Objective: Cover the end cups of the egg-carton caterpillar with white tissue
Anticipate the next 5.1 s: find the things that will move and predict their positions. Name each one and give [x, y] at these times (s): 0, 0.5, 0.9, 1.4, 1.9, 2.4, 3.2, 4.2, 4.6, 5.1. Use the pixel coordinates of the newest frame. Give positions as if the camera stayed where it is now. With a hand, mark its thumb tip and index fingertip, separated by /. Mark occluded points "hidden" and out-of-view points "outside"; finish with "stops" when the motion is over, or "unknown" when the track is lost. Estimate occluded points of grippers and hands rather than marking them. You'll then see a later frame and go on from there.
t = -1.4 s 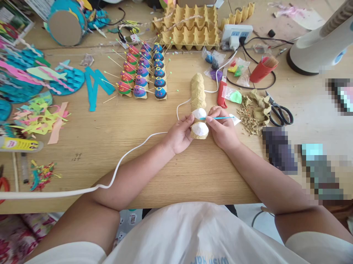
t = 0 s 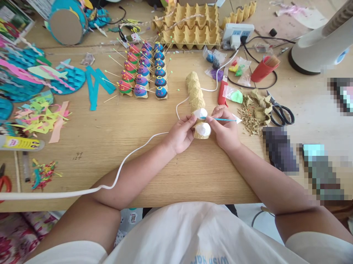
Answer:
right hand: [206, 114]/[214, 119] [205, 114]/[215, 119] [208, 115]/[217, 119] [206, 117]/[211, 120] [206, 117]/[211, 118] [207, 117]/[212, 119] [208, 116]/[214, 118] [208, 113]/[214, 116] [210, 112]/[215, 115] [212, 109]/[216, 112]

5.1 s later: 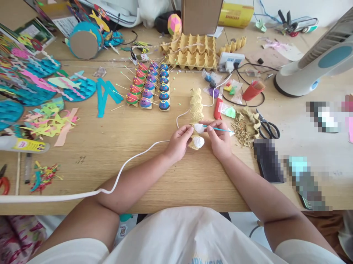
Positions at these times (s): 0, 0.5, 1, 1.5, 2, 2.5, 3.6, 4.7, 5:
yellow egg-carton strip with white end cups: [196, 117] [197, 117] [198, 112] [195, 108] [195, 105] [193, 105] [192, 104] stops
thin blue sculpting tool: [216, 128] [215, 124] [214, 119] [212, 121] stops
left hand: [198, 122]/[195, 127] [197, 120]/[194, 124] [196, 114]/[195, 118] [195, 113]/[195, 121] [194, 114]/[194, 121] [194, 114]/[194, 122] [195, 115]/[193, 124] stops
right hand: [208, 123]/[212, 125] [207, 115]/[211, 119] [205, 112]/[209, 116] [203, 116]/[207, 119] [202, 116]/[204, 120] [200, 118]/[201, 121] [200, 117]/[204, 120] stops

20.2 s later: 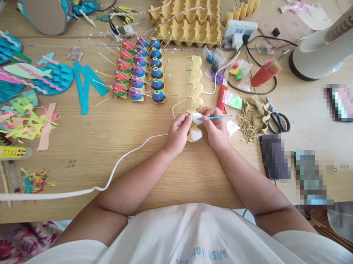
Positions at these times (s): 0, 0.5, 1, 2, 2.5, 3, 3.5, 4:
left hand: [194, 111]/[193, 120] [195, 111]/[193, 122] [197, 112]/[192, 123] [191, 104]/[195, 111] [195, 110]/[195, 117] stops

